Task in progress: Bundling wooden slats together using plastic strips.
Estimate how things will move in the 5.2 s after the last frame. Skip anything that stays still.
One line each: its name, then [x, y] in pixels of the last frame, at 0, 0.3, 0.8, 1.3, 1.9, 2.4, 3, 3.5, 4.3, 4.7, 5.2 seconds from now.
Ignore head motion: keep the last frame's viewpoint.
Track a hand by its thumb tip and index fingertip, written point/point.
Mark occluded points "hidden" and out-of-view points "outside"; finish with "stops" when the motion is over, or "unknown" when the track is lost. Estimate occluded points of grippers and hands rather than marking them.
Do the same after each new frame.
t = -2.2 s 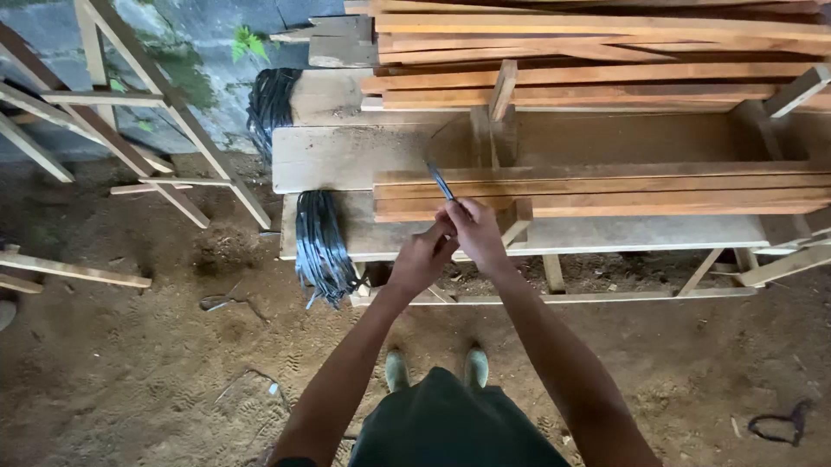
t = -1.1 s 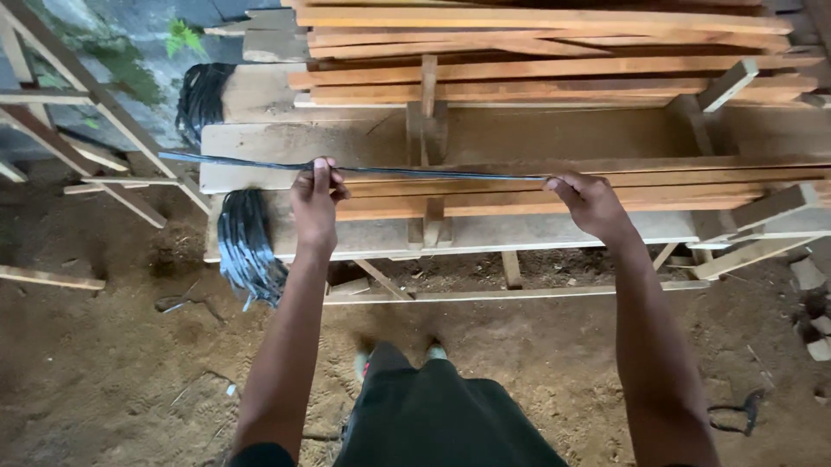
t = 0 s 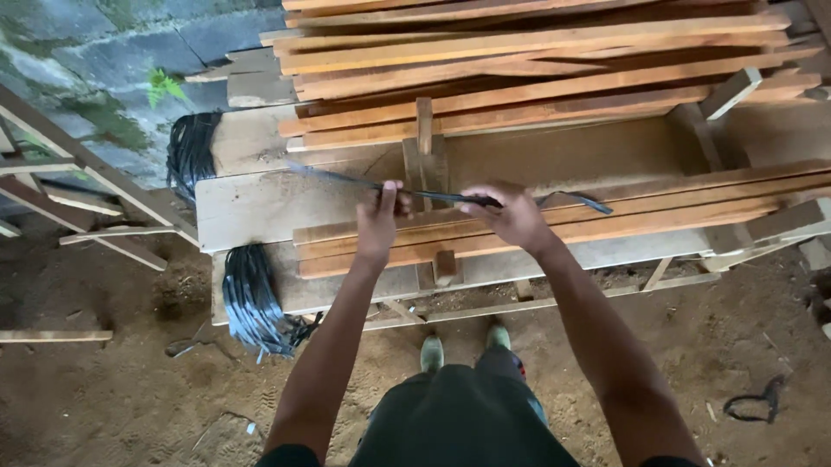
black plastic strip: [444, 197] [474, 178] [544, 139] [556, 143] [546, 181] [534, 188] [545, 194] [514, 253] [505, 274] [479, 253] [496, 223]
left hand: [393, 181]/[407, 188] [393, 175]/[409, 181] [416, 164]/[429, 169] [516, 230]/[518, 227] [503, 271]/[505, 253] [508, 260]/[496, 257] [496, 286]/[495, 280] [489, 313]/[488, 304] [489, 300]/[501, 275] [463, 210]/[475, 201] [488, 184]/[489, 179]
right hand: [462, 207]/[463, 193] [513, 181]/[507, 176] [583, 137]/[577, 131] [573, 144]/[570, 141] [551, 177]/[537, 172] [536, 186]/[528, 183] [553, 182]/[557, 187] [545, 232]/[543, 210] [518, 253]/[501, 244] [533, 221]/[519, 210] [509, 156]/[504, 161]

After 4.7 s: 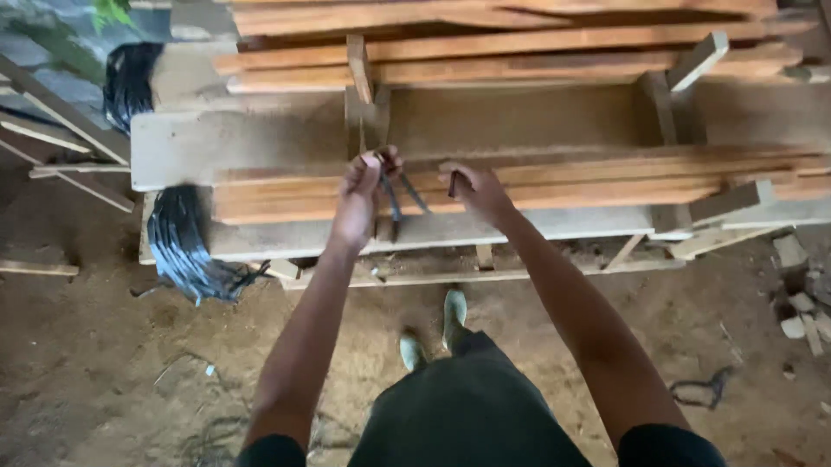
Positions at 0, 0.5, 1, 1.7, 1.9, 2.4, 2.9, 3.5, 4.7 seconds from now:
black plastic strip: [393, 208] [424, 182] [417, 192] [409, 185] [411, 182] [411, 189] [409, 199] [412, 190] [410, 181]
left hand: [373, 159]/[386, 152] [422, 142]/[427, 137] [419, 151]/[415, 148] [414, 164]/[415, 151] [423, 141]/[415, 144] [421, 141]/[421, 139] [422, 150]/[425, 146] [418, 133]/[414, 152] [406, 125]/[409, 143]
right hand: [454, 181]/[446, 170] [439, 113]/[436, 117] [441, 122]/[431, 112] [436, 124]/[437, 128] [436, 120]/[439, 120] [433, 133]/[431, 136] [434, 131]/[438, 126] [430, 140]/[430, 146] [435, 111]/[441, 129]

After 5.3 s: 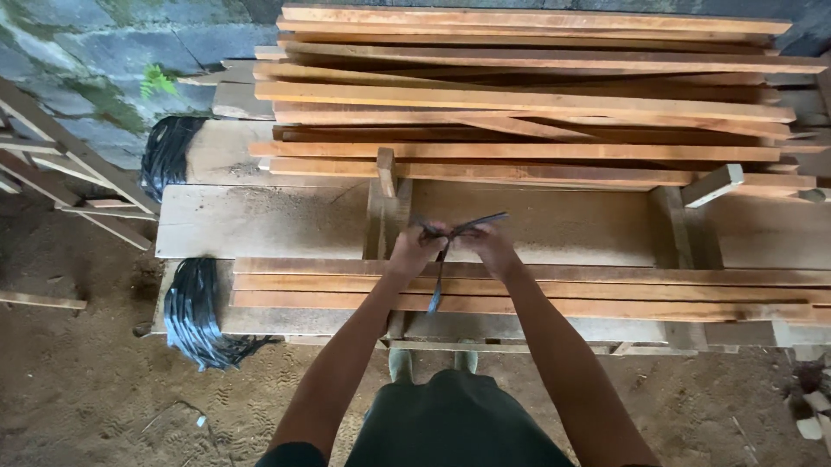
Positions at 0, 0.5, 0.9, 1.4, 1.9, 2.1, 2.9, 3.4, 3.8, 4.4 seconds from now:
black plastic strip: [439, 275] [441, 274] [440, 272] [434, 274] [439, 274] [434, 274] [440, 273] [444, 272] [439, 273] [441, 256]
left hand: [456, 236]/[444, 243] [431, 233]/[427, 247] [437, 242]/[431, 226] [433, 237]/[430, 245] [434, 254]/[425, 257] [429, 244]/[423, 234] [434, 246]/[433, 243] [445, 255]/[446, 254] [437, 250]/[434, 249] [430, 258]/[431, 273]
right hand: [451, 244]/[455, 226] [459, 228]/[457, 234] [442, 234]/[441, 235] [445, 236]/[445, 234] [449, 225]/[447, 222] [443, 240]/[444, 234] [439, 238]/[448, 243] [450, 237]/[453, 246] [445, 236]/[450, 242] [443, 231]/[451, 232]

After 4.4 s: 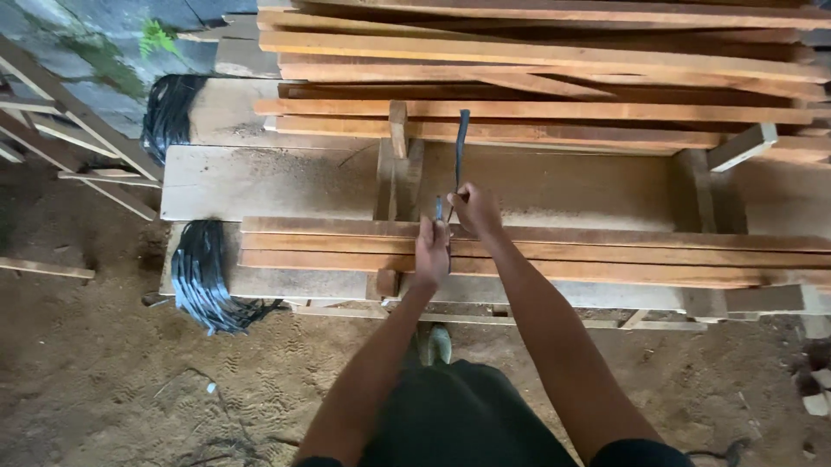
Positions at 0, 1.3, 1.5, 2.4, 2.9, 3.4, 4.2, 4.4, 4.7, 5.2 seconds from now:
black plastic strip: [449, 221] [448, 227] [447, 233] [443, 236] [443, 241] [441, 242] [440, 241] [440, 237] stops
left hand: [439, 220]/[439, 236] [433, 216]/[441, 225] [430, 214]/[438, 223] [433, 227]/[442, 236] [427, 219]/[431, 222] [429, 232]/[433, 240] [423, 217]/[428, 218] [429, 222]/[438, 229] [424, 224]/[431, 235] [424, 224]/[424, 210]
right hand: [451, 197]/[459, 198] [453, 179]/[448, 190] [458, 181]/[456, 192] [439, 184]/[438, 195] [445, 183]/[442, 197] [446, 177]/[445, 190] [447, 189]/[446, 195] [443, 189]/[442, 195] [430, 191]/[431, 199] [432, 182]/[427, 194]

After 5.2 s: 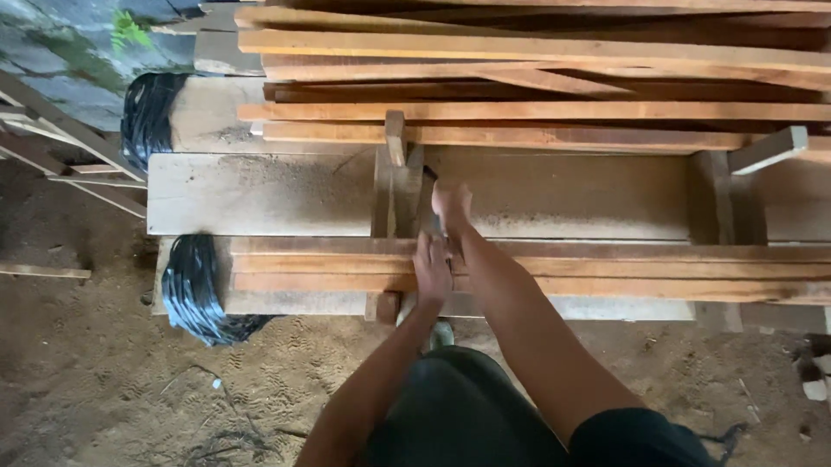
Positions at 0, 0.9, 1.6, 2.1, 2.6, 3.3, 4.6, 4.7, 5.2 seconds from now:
black plastic strip: [447, 246] [448, 253] [443, 246] [439, 252] [444, 243] [442, 265] [435, 245] [436, 250] [446, 255]
left hand: [435, 242]/[434, 226] [435, 248]/[444, 261] [435, 244]/[445, 250] [431, 253]/[439, 266] [436, 257]/[444, 263] [423, 221]/[429, 226] [433, 240]/[434, 239] [437, 237]/[437, 242] [448, 229]/[440, 234]
right hand: [441, 189]/[436, 201] [441, 181]/[457, 198] [446, 188]/[445, 198] [440, 199]/[439, 208] [446, 191]/[444, 202] [469, 233]/[459, 243] [440, 269]/[438, 268] [440, 271]/[437, 274] [464, 254]/[455, 259]

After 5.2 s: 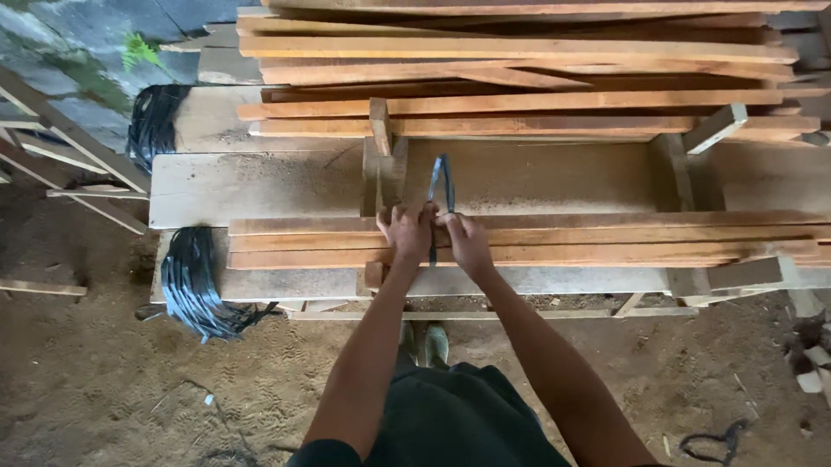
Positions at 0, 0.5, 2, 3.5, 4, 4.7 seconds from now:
left hand: [434, 204]/[427, 211] [434, 212]/[424, 204] [425, 216]/[412, 212] [424, 221]/[425, 218] [431, 223]/[427, 219] [433, 224]/[425, 225]
right hand: [447, 218]/[440, 227] [433, 176]/[430, 191] [434, 215]/[432, 212] [434, 217]/[438, 225] [436, 215]/[435, 218] [439, 206]/[440, 201]

